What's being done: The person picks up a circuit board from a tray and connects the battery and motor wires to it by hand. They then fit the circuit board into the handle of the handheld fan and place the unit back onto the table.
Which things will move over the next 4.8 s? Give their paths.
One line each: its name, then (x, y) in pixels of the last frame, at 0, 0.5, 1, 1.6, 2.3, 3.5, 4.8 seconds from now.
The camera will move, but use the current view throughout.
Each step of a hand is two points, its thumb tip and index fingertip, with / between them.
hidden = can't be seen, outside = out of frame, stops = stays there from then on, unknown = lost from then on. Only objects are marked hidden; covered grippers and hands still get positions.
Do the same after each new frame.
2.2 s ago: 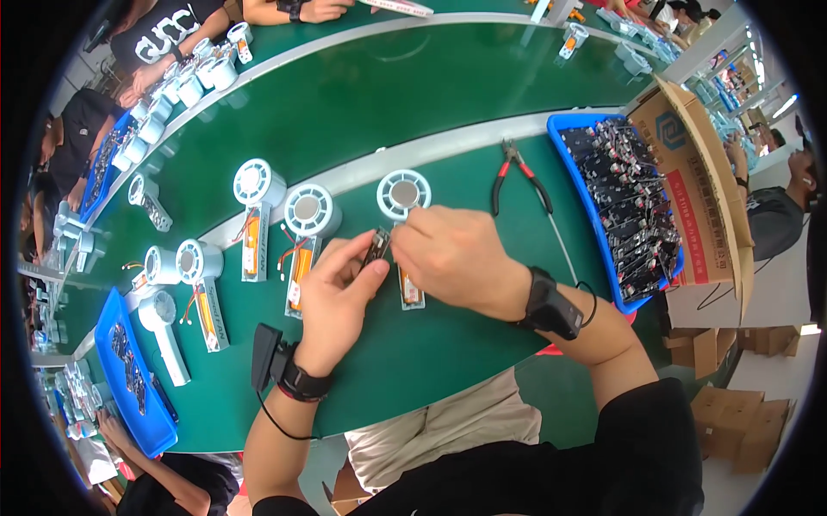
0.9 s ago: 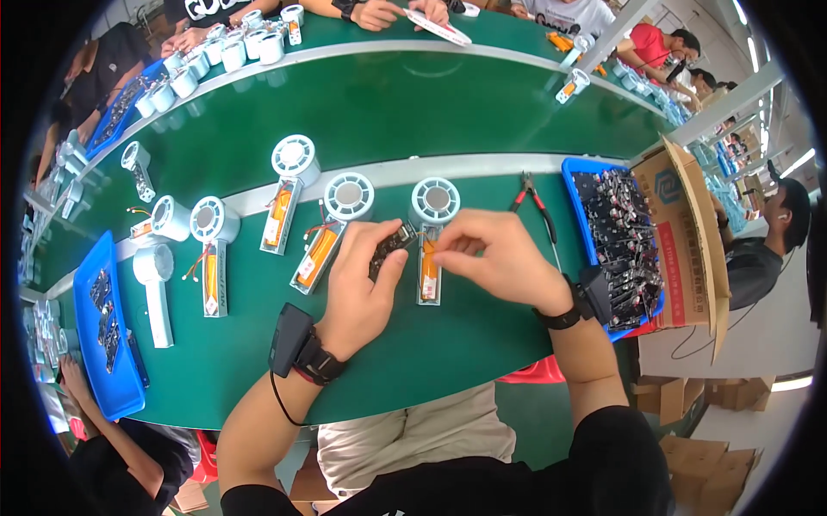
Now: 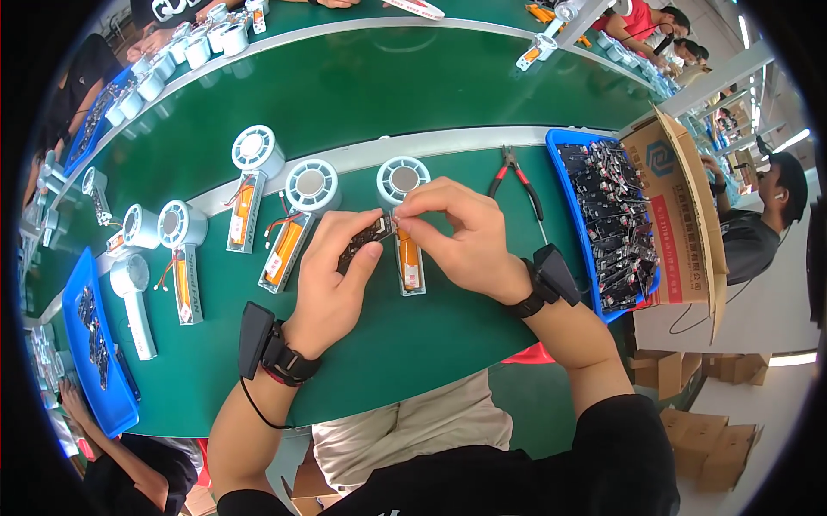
left hand: (377, 247)/(379, 215) (377, 249)/(381, 216) (378, 253)/(381, 221) (378, 253)/(382, 218) (377, 251)/(390, 222) (368, 261)/(376, 232) (369, 255)/(389, 227)
right hand: (408, 223)/(407, 207) (408, 219)/(404, 196) (409, 228)/(393, 210) (413, 233)/(390, 225) (412, 230)/(407, 207) (402, 233)/(398, 226) (405, 247)/(406, 230)

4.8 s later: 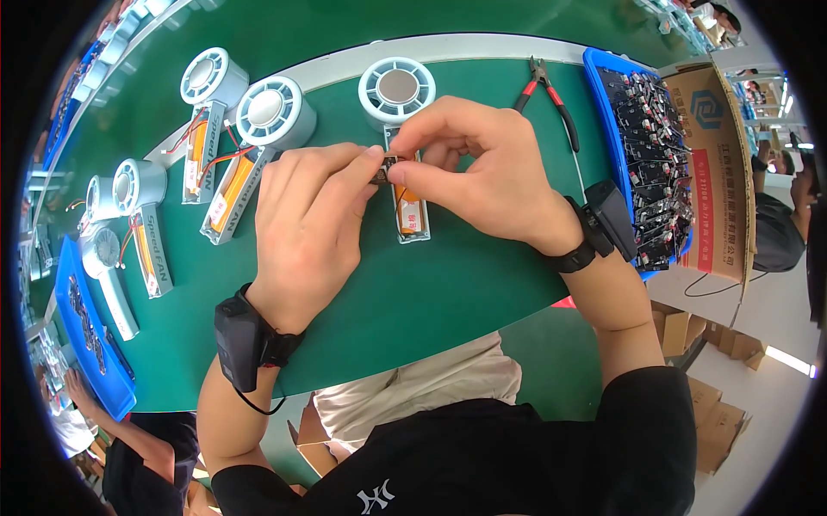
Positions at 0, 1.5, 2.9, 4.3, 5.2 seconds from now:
light blue handheld fan: (404, 146) (405, 126) (410, 136) outside outside
light blue handheld fan: (255, 155) (255, 155) (255, 155) (273, 136) (339, 140)
black circuit board: (368, 175) (343, 168) (434, 196) (209, 3) (209, 3)
black circuit board: hidden hidden hidden (628, 92) (312, 152)
left hand: (355, 189)/(379, 153) (396, 171)/(388, 150) (412, 144)/(401, 135) (304, 132)/(282, 102) (282, 98)/(283, 83)
right hand: (402, 178)/(403, 155) (424, 137)/(426, 125) (427, 131)/(435, 125) (640, 99)/(634, 92) (345, 106)/(310, 110)

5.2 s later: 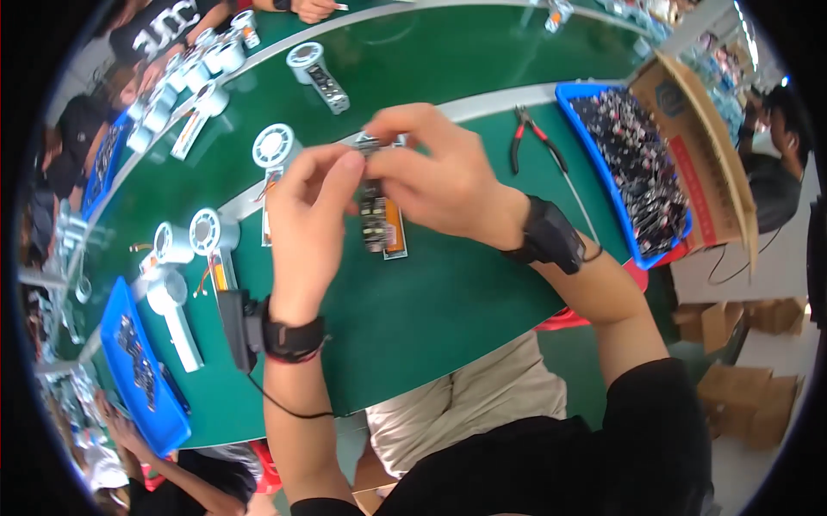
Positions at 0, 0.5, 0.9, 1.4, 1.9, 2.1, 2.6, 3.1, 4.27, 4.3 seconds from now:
black circuit board: (372, 200) (334, 198) (355, 202) (361, 204) (362, 212) (362, 210) (368, 213) (373, 208) (364, 222) (362, 221)
left hand: (347, 162)/(343, 152) (338, 207)/(331, 180) (355, 210)/(357, 181) (364, 215)/(365, 184) (375, 214)/(367, 179) (376, 214)/(370, 181) (383, 214)/(370, 184) (378, 215)/(380, 194) (380, 227)/(388, 204) (380, 225)/(387, 200)
right hand: (392, 166)/(372, 168) (394, 210)/(377, 191) (378, 214)/(371, 201) (383, 194)/(386, 186) (388, 197)/(388, 188) (390, 199)/(389, 191) (397, 192)/(396, 187) (395, 196)/(399, 193) (395, 216)/(391, 204) (393, 213)/(389, 201)

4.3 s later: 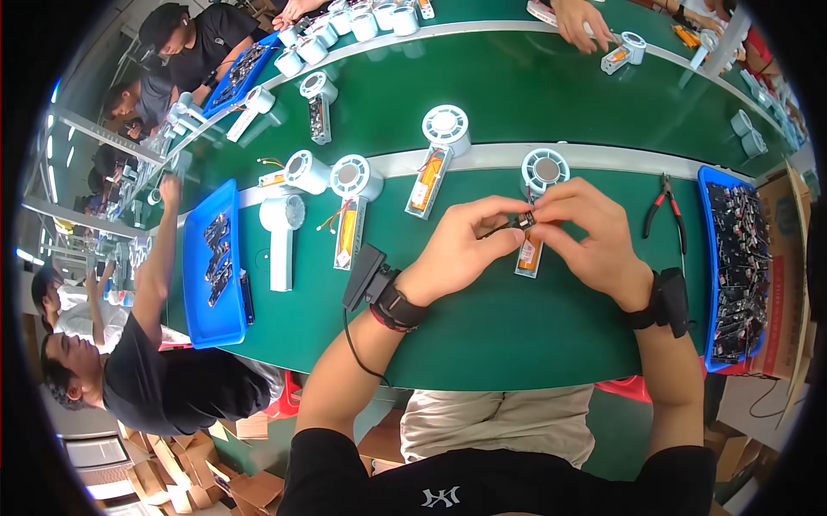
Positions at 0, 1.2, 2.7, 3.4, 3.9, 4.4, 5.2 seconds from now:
left hand: (521, 236)/(533, 216) (519, 236)/(526, 202) (509, 241)/(517, 206) (499, 240)/(511, 210) (502, 251)/(514, 219) (504, 251)/(523, 224) (504, 240)/(521, 214)
right hand: (537, 231)/(539, 219) (539, 216)/(532, 199) (528, 227)/(524, 211) (531, 226)/(526, 218) (525, 231)/(525, 227) (527, 236)/(539, 228) (524, 236)/(537, 225)

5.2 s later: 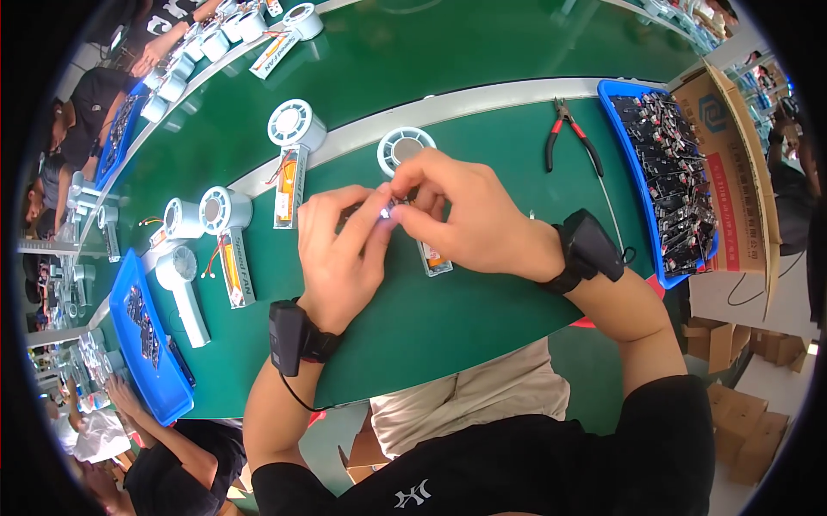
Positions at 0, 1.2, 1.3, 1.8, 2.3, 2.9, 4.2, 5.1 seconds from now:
light blue handheld fan: (420, 199) (420, 199) (420, 199) (420, 199) (419, 199) (423, 207) (235, 88) (235, 88)
light blue handheld fan: (293, 159) (293, 159) (293, 159) (293, 159) (293, 159) (293, 159) (341, 157) (392, 153)
black circuit board: (381, 213) (346, 227) (326, 238) (331, 247) (406, 257) (454, 256) (239, 108) (239, 108)
left hand: (385, 221)/(390, 190) (414, 214)/(411, 185) (413, 210)/(413, 185) (417, 201)/(410, 187) (386, 216)/(391, 204) (412, 201)/(400, 198) (368, 196)/(371, 181) (392, 191)/(381, 174)
right hand: (400, 214)/(410, 197) (428, 206)/(418, 191) (421, 204)/(414, 191) (430, 191)/(421, 176) (437, 213)/(425, 191) (419, 183)/(426, 172) (614, 91)/(625, 97) (534, 93)/(523, 70)

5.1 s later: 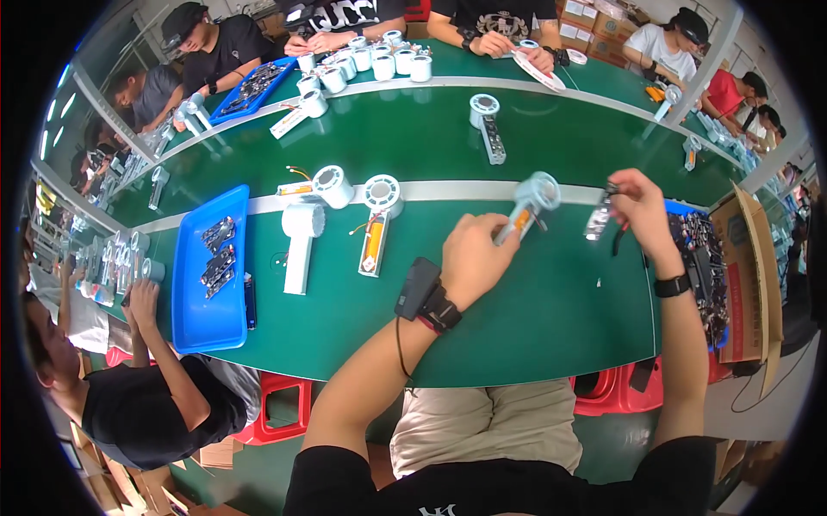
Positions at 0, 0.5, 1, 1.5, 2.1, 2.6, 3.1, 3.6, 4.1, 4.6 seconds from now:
light blue handheld fan: (527, 209) (543, 218) stops
black circuit board: (600, 214) (534, 241) (474, 225) (491, 237) (486, 231) (501, 241) (505, 234) (505, 245) (496, 229) (496, 225)
left hand: (510, 238)/(503, 224) (493, 222)/(490, 213) (496, 230)/(488, 209) (512, 239)/(508, 224) (497, 229)/(506, 230) (504, 221)/(518, 222) (509, 226)/(515, 222) (510, 239)/(515, 243) (498, 223)/(505, 221) (507, 233)/(508, 208)
right hand: (613, 198)/(609, 181) (544, 228)/(541, 209) (527, 221)/(520, 208) (517, 238)/(520, 232) (513, 236)/(517, 233) (519, 230)/(523, 224) (522, 229)/(530, 224) (520, 246)/(524, 236) (528, 229)/(523, 217) (527, 231)/(519, 222)

